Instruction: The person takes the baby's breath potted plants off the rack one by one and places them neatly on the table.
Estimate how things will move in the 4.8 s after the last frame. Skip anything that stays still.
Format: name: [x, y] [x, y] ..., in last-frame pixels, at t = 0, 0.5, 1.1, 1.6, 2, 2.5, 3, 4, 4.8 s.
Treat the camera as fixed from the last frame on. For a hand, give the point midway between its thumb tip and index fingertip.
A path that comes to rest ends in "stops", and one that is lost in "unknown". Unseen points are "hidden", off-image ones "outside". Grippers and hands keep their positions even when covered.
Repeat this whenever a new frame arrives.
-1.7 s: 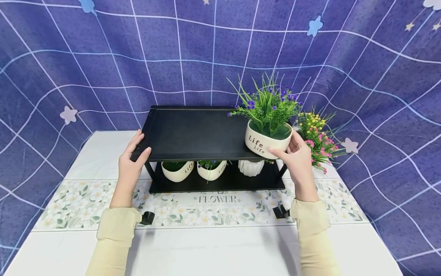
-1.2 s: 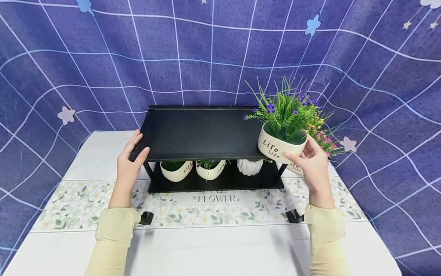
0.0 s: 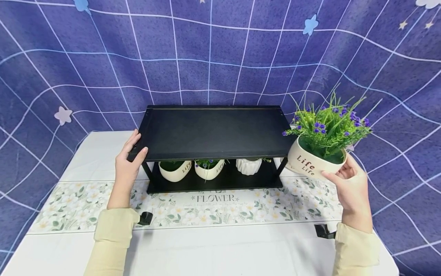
purple-flowered plant in cream Life pot: [319, 148] [330, 158] [323, 172] [318, 180] [316, 186] [310, 196] [307, 197] [307, 183] [306, 176]
right hand: [323, 160] [333, 172] [328, 187] [329, 192] [326, 198] [318, 203] [315, 204] [309, 194] [310, 184]

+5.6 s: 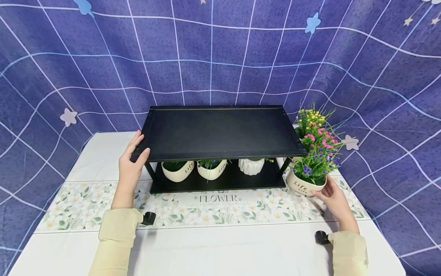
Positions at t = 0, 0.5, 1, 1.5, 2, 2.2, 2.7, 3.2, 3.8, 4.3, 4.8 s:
left hand: [142, 141] [141, 142] [141, 142] [141, 141] [140, 142] [136, 144] [135, 161] [143, 171] [162, 166] [169, 163] [170, 163]
right hand: [316, 182] [339, 163] [307, 138] [287, 139] [286, 141] unknown

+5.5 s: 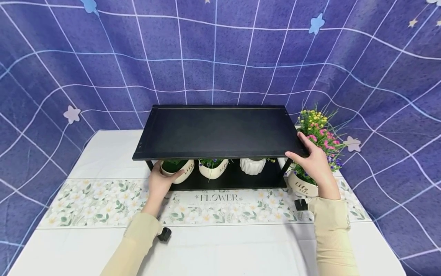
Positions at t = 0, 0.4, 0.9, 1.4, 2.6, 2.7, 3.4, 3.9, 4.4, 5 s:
yellow-flowered plant in cream Life pot: [177, 166] [175, 170] [172, 176] [166, 183] [145, 192] [141, 191] [116, 182] [121, 180] [119, 175] [122, 160]
left hand: [170, 165] [168, 170] [163, 179] [156, 187] [131, 196] [127, 195] [97, 187] [104, 185] [102, 183] [108, 166]

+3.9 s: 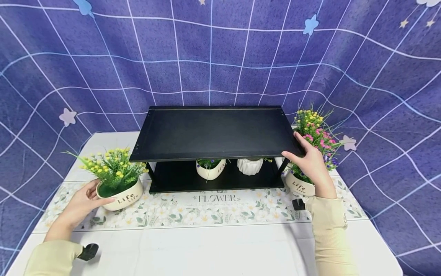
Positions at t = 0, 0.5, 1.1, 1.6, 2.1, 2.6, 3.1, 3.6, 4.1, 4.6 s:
yellow-flowered plant in cream Life pot: [118, 182] [116, 177] [119, 162] [121, 152] [125, 146] [127, 143] stops
left hand: [101, 187] [98, 185] [104, 168] [108, 158] [113, 153] [115, 150] [104, 147] [97, 149] [111, 163] [153, 171]

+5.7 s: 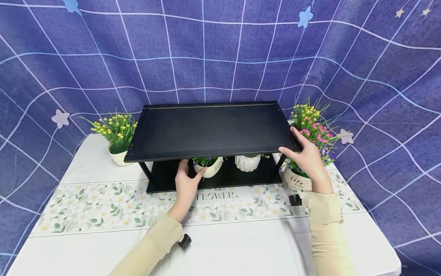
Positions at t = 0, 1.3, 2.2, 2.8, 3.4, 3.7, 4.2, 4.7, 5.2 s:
purple-flowered plant in cream Life pot: [208, 163] [208, 162] [201, 172] [193, 181] [183, 189] [178, 192] [167, 199] [148, 204] [122, 209]
left hand: [193, 160] [202, 159] [192, 174] [183, 183] [171, 192] [167, 195] [150, 202] [130, 209] [106, 215]

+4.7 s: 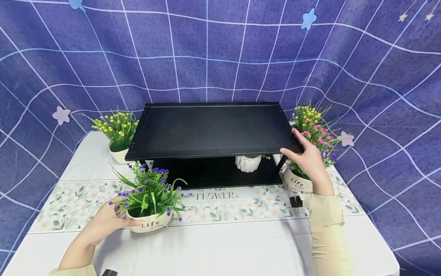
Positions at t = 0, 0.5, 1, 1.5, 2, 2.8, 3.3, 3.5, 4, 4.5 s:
purple-flowered plant in cream Life pot: [149, 203] [123, 207] [101, 194] [101, 179] [115, 166] [121, 161] [123, 155] stops
left hand: [131, 208] [106, 213] [78, 210] [90, 190] [101, 180] [107, 178] [108, 165] [108, 164] [107, 163] [103, 173]

